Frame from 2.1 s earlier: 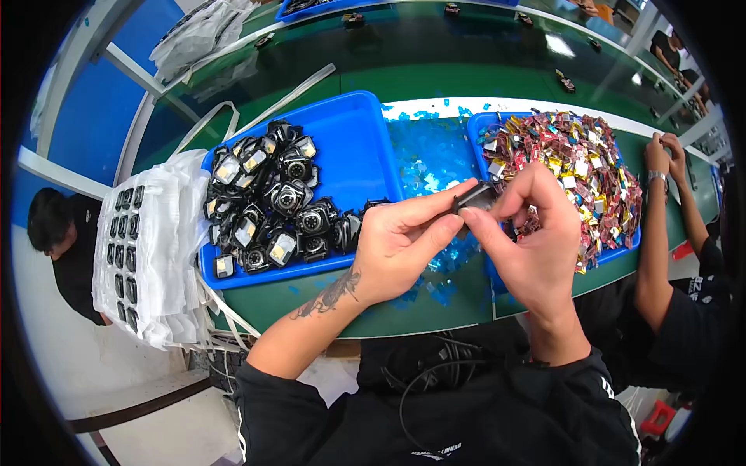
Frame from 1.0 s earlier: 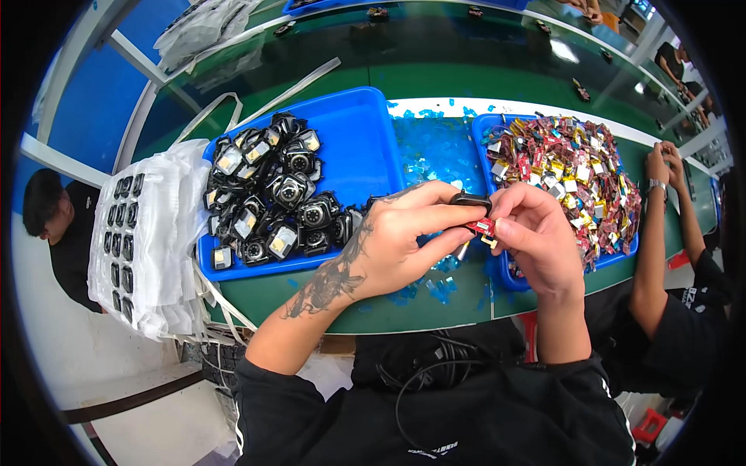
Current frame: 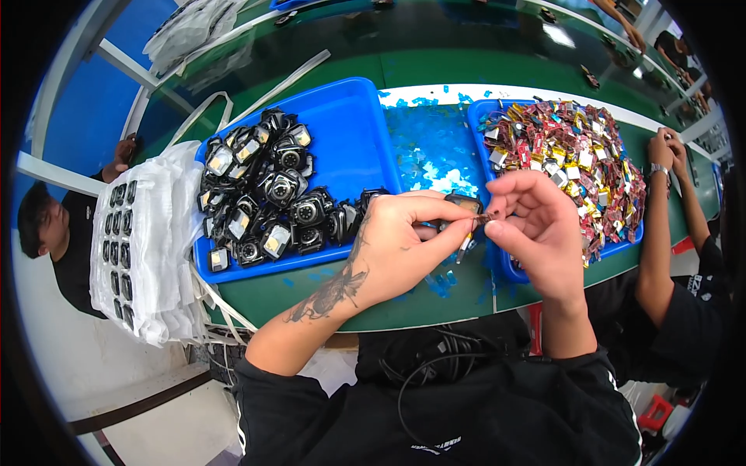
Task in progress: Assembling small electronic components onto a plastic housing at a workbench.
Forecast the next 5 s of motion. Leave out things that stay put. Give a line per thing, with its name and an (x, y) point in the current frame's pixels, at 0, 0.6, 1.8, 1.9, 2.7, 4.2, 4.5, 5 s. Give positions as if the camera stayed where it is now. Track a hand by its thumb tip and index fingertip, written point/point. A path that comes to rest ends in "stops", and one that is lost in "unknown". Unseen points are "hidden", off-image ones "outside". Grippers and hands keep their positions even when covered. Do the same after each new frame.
black plastic watch housing: (463, 205) (469, 194) (463, 62) (464, 61) (492, 49) stops
red circuit board with battery: (478, 224) (466, 212) hidden hidden (485, 44) stops
black plastic watch housing: hidden hidden (368, 157) (374, 156) (421, 184) (430, 203) (409, 174) (461, 194)
red circuit board with battery: hidden hidden hidden hidden hidden (462, 211) (471, 238) (472, 235)
left hand: (459, 227)/(469, 218) (460, 218)/(466, 168) (353, 187)/(353, 168) (361, 184)/(364, 168) (423, 177)/(419, 160) (456, 200)/(466, 196) (420, 169)/(405, 150) (452, 211)/(449, 175)
right hand: (486, 225)/(489, 198) (480, 209)/(499, 176) (451, 62)/(460, 59) (435, 69)/(441, 78) (562, 128)/(566, 123) (477, 188)/(468, 171) (487, 223)/(476, 207) (476, 200)/(470, 184)

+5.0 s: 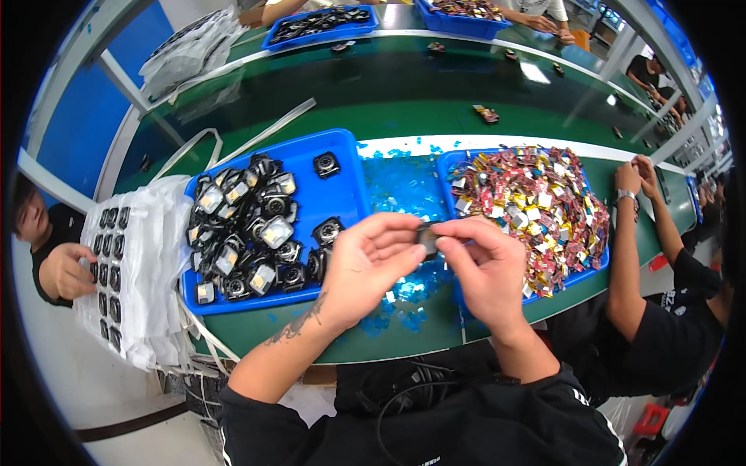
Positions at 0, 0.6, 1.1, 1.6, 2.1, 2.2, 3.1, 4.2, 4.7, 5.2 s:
black plastic watch housing: (429, 239) (431, 237) (433, 238) (443, 249) (423, 229) (433, 236) (427, 239) (414, 135) (447, 115) (447, 115)
red circuit board with battery: (422, 277) (430, 271) (432, 274) (439, 277) (433, 262) (434, 266) (440, 251) (415, 129) (446, 109) (446, 109)
black plastic watch housing: (326, 164) (326, 164) (326, 164) (326, 164) (326, 164) (326, 164) (326, 164) hidden hidden (343, 185)
left hand: (420, 254)/(418, 221) (430, 260)/(434, 219) (430, 265)/(435, 223) (432, 268)/(441, 229) (421, 257)/(433, 226) (423, 268)/(442, 244) (435, 263)/(444, 238) (357, 181)/(357, 152) (321, 187)/(321, 176) (331, 162)/(353, 164)
right hand: (442, 243)/(437, 229) (444, 248)/(448, 242) (442, 249)/(447, 244) (445, 250)/(477, 251) (449, 270)/(454, 254) (454, 266)/(456, 253) (445, 262)/(460, 235) (446, 134)/(446, 99) (456, 108)/(462, 94) (536, 181)/(539, 175)

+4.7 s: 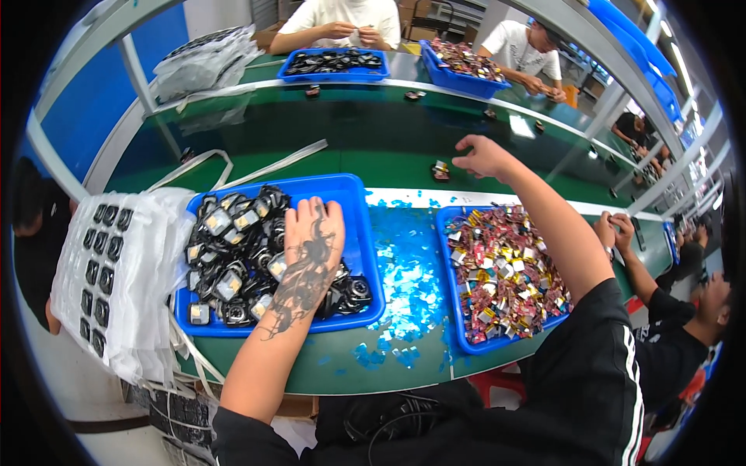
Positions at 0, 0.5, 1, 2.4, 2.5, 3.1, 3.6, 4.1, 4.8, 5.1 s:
black plastic watch housing: hidden (356, 227) (389, 246) (411, 284) (411, 266) (422, 267) (437, 264) stops
red circuit board with battery: hidden hidden (528, 257) (439, 297) (442, 289) (420, 305) (444, 297) (444, 299) (443, 302) (443, 305)
left hand: (325, 225)/(326, 215) (345, 204)/(363, 209) (407, 260)/(417, 254) (438, 291)/(443, 293) (427, 281)/(431, 263) (432, 289)/(417, 234) (428, 277)/(435, 248) (432, 288)/(441, 252) stops
right hand: (453, 164)/(459, 151) (521, 234)/(523, 229) (534, 244)/(532, 240) (449, 286)/(445, 274) (461, 279)/(460, 268) (433, 279)/(431, 276) (443, 277)/(449, 269) stops

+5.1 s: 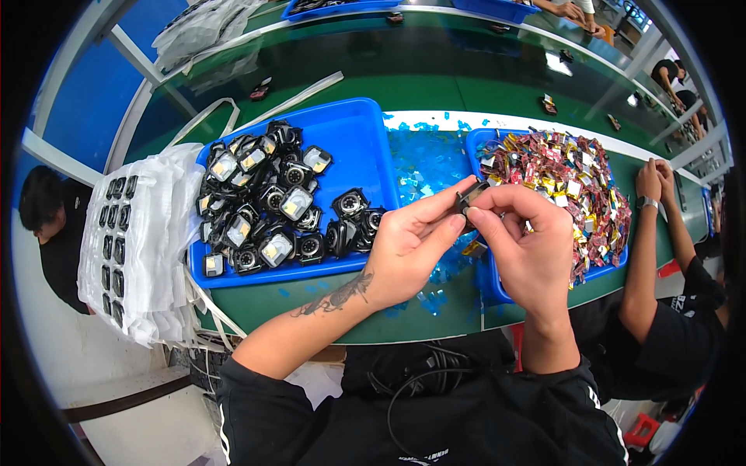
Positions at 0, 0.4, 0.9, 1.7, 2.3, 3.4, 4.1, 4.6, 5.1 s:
black plastic watch housing: (472, 197) (474, 202) (450, 183) (462, 212) (472, 205) (489, 86) stops
red circuit board with battery: (474, 246) (471, 233) (466, 217) (480, 230) (478, 201) (483, 80) stops
black plastic watch housing: (350, 203) (350, 203) (350, 203) (350, 203) (350, 203) (355, 159) (423, 197) (414, 179) (438, 201)
red circuit board with battery: hidden hidden hidden hidden hidden hidden hidden (507, 240) (473, 245)
left hand: (461, 224)/(467, 180) (458, 224)/(469, 183) (439, 194)/(441, 152) (461, 235)/(464, 222) (467, 231)/(475, 182) (362, 178)/(348, 166) (420, 185)/(423, 173) (444, 209)/(457, 188) (471, 244)/(472, 227)
right hand: (479, 214)/(482, 209) (476, 217)/(495, 222) (481, 232)/(486, 201) (491, 220)/(489, 220) (480, 222)/(500, 197) (467, 81)/(477, 63) (558, 156)/(568, 147) (544, 217)/(546, 209) (488, 224)/(494, 215)

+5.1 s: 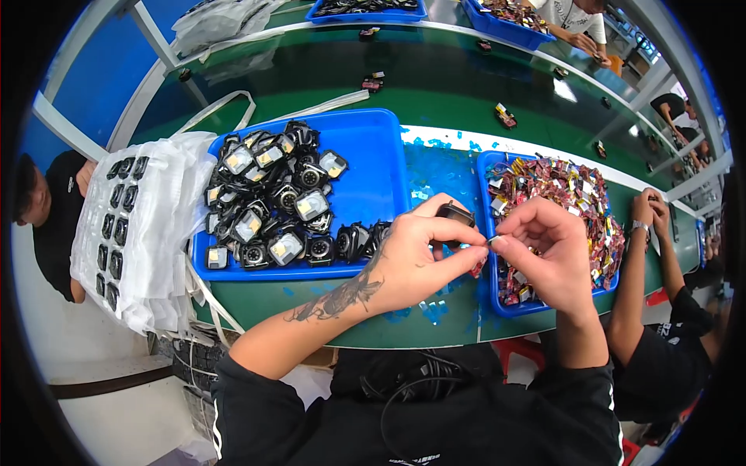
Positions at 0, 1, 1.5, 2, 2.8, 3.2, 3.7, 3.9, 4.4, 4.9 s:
black plastic watch housing: (456, 216) (442, 230) (471, 200) (479, 206) (488, 202) (477, 223) (494, 228) (489, 227) (455, 198) (460, 103)
red circuit board with battery: (481, 259) (451, 247) hidden hidden (521, 229) (509, 239) (508, 238) (501, 238) (442, 217) (446, 105)
left hand: (480, 258)/(481, 243) (469, 235)/(476, 239) (461, 228)/(467, 182) (469, 239)/(479, 194) (461, 235)/(483, 217) (463, 248)/(473, 240) (472, 253)/(489, 212) (472, 251)/(485, 205) (445, 206)/(451, 161) (341, 164)/(340, 156)
right hand: (498, 241)/(504, 232) (480, 234)/(476, 215) (477, 228)/(481, 216) (476, 227)/(480, 218) (497, 242)/(501, 227) (493, 244)/(497, 235) (487, 240)/(503, 230) (483, 240)/(499, 228) (486, 207)/(490, 172) (450, 116)/(465, 105)

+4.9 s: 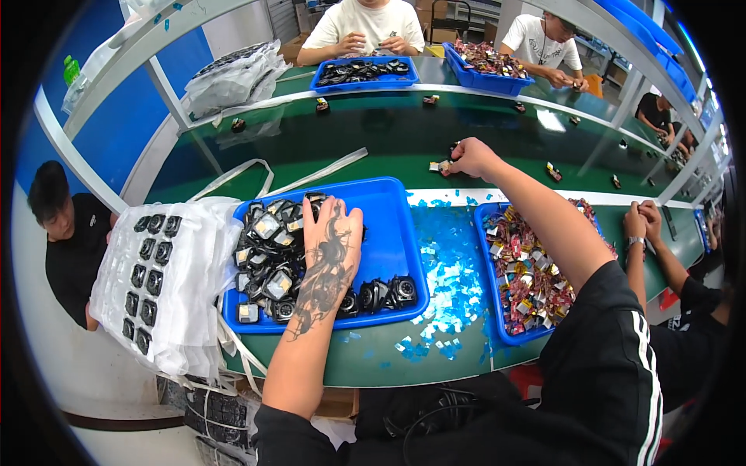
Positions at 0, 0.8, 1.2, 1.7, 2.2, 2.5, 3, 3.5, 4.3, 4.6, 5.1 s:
black plastic watch housing: (452, 163) (468, 175) stops
red circuit board with battery: (441, 167) (462, 175) stops
black plastic watch housing: hidden (420, 234) (429, 232) (451, 252) (448, 258) (444, 256) (452, 264) (467, 247) (475, 254) (475, 255) (467, 259)
red circuit board with battery: hidden hidden (528, 219) (480, 263) (476, 265) (469, 262) (466, 283) (469, 282) (473, 281) (480, 281) (479, 289)
left hand: (354, 226)/(353, 219) (420, 228)/(416, 217) (446, 248)/(452, 237) (477, 287)/(475, 275) (470, 281)/(469, 270) (466, 275)/(464, 266) (469, 279)/(470, 281) (458, 269)/(463, 230) (465, 275)/(474, 237) (465, 274)/(473, 231) (461, 282)/(473, 268)
right hand: (445, 172)/(458, 161) (488, 225)/(489, 218) (542, 215)/(537, 212) (488, 259)/(488, 252) (483, 260)/(484, 256) (479, 259)/(485, 254) (475, 266)/(467, 252) (471, 265)/(469, 255) (476, 265)/(487, 263) (488, 260)/(506, 253) (494, 285)/(497, 269)

